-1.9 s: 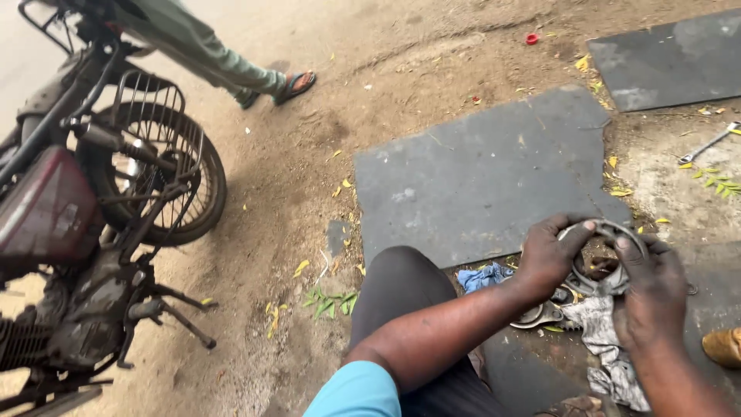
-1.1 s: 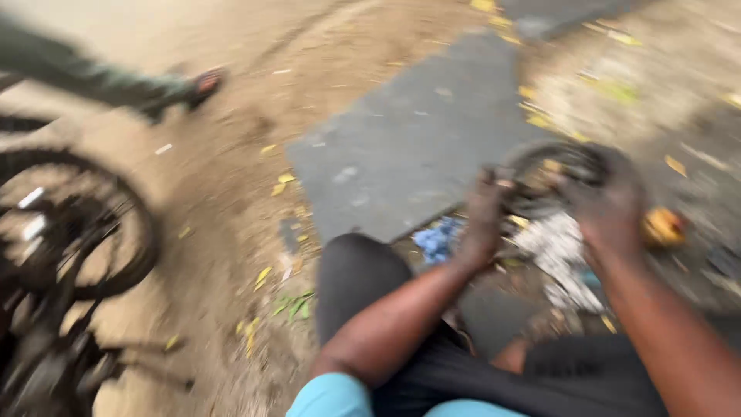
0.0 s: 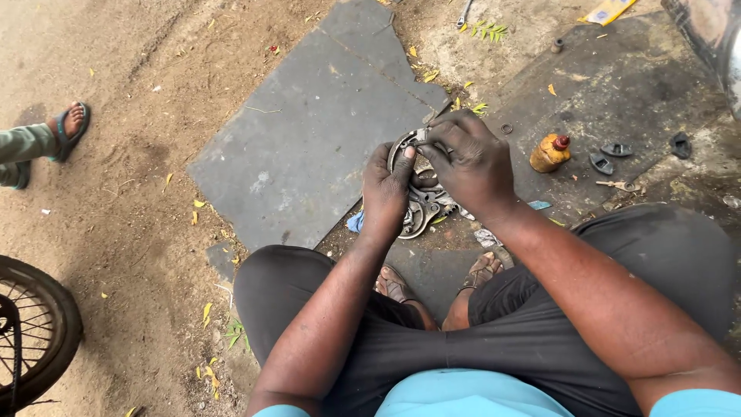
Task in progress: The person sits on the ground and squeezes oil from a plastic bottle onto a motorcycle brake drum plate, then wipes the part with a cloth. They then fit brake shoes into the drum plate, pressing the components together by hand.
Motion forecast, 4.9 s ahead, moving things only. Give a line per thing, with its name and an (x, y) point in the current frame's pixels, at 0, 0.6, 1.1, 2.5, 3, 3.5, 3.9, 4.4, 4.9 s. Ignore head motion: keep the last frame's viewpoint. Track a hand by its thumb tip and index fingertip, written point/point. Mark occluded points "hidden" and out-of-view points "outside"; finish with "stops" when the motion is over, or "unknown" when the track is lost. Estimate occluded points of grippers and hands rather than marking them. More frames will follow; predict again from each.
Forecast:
ring-shaped metal brake shoe pair: (419, 164) (425, 165) (415, 162) (415, 159) (421, 161) (446, 144) (434, 140) (413, 161) (414, 158)
left hand: (411, 148)/(413, 147) (418, 153)/(418, 150) (409, 149)/(409, 147) (391, 150)/(398, 142) (395, 148)/(409, 140) (428, 138)/(415, 113) (406, 140)/(399, 122) (402, 145)/(397, 148) (395, 144)/(394, 143)
right hand: (424, 146)/(433, 136) (427, 149)/(436, 141) (420, 151)/(422, 137) (423, 132)/(415, 113) (437, 133)/(415, 122) (455, 125)/(453, 130) (440, 134)/(431, 120) (427, 153)/(422, 125) (427, 164)/(429, 116)

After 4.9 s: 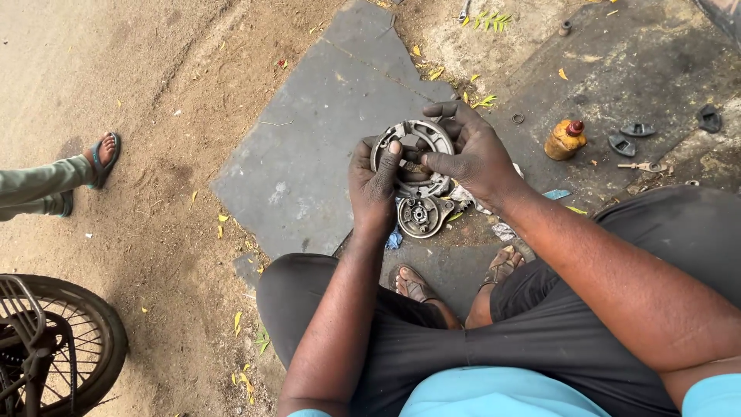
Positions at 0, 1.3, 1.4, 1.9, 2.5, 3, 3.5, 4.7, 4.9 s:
left hand: (394, 144)/(394, 143) (393, 149)/(388, 126) (392, 149)/(393, 130) (397, 152)/(397, 135) (401, 157)/(398, 139) (398, 158)/(395, 137) (389, 152)/(396, 141) (356, 136)/(377, 141) (352, 137)/(378, 144)
right hand: (426, 162)/(426, 114) (431, 159)/(424, 116) (429, 158)/(424, 118) (431, 164)/(422, 127) (434, 154)/(424, 127) (436, 150)/(426, 126) (433, 154)/(431, 136) (411, 188)/(410, 180) (412, 184)/(407, 179)

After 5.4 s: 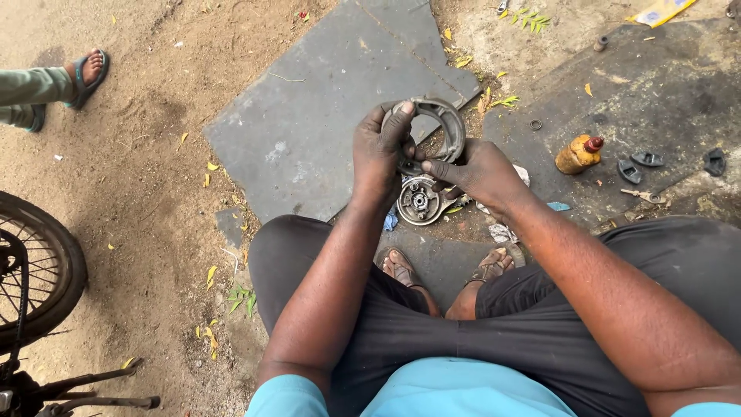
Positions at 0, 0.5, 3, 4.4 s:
ring-shaped metal brake shoe pair: (428, 136) (427, 137) (454, 159) (454, 155)
left hand: (407, 105)/(412, 110) (403, 106)/(409, 117) (438, 114)/(442, 137) (428, 131)/(439, 140)
right hand: (425, 164)/(432, 167) (429, 172)/(438, 164) (498, 213)/(497, 164) unknown

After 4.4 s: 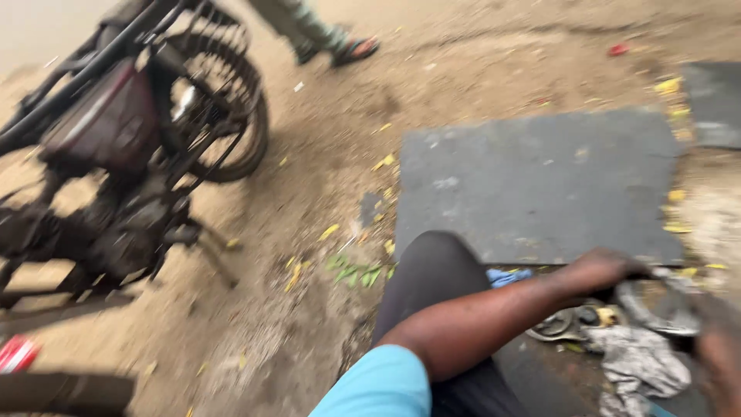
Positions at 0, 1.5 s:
ring-shaped metal brake shoe pair: (660, 301) (694, 313)
left hand: (649, 263)/(650, 277) (692, 278)/(691, 286)

